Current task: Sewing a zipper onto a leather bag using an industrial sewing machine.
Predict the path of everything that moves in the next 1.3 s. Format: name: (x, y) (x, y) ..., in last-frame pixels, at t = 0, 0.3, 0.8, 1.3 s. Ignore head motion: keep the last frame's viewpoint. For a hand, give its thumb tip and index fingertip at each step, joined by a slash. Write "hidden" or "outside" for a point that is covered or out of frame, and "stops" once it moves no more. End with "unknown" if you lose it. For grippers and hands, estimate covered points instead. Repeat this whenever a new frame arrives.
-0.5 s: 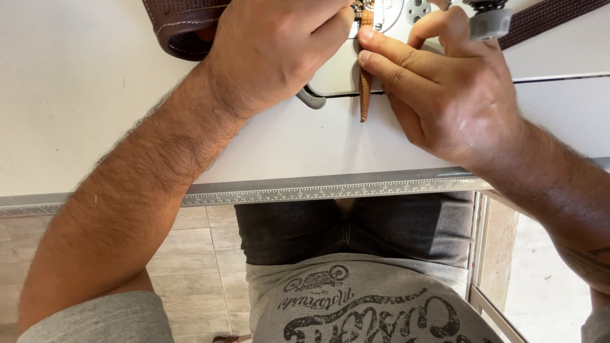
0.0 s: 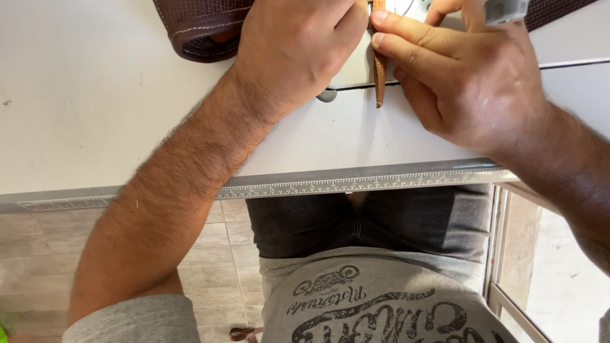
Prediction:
narrow tan leather strip: (379, 53) (380, 54) (378, 50) (380, 40)
left hand: outside/(327, 37) outside/(333, 31) outside/(333, 24) outside/(336, 12)
right hand: (401, 50)/(374, 41) (395, 47)/(373, 36) (448, 59)/(440, 25) (451, 52)/(455, 4)

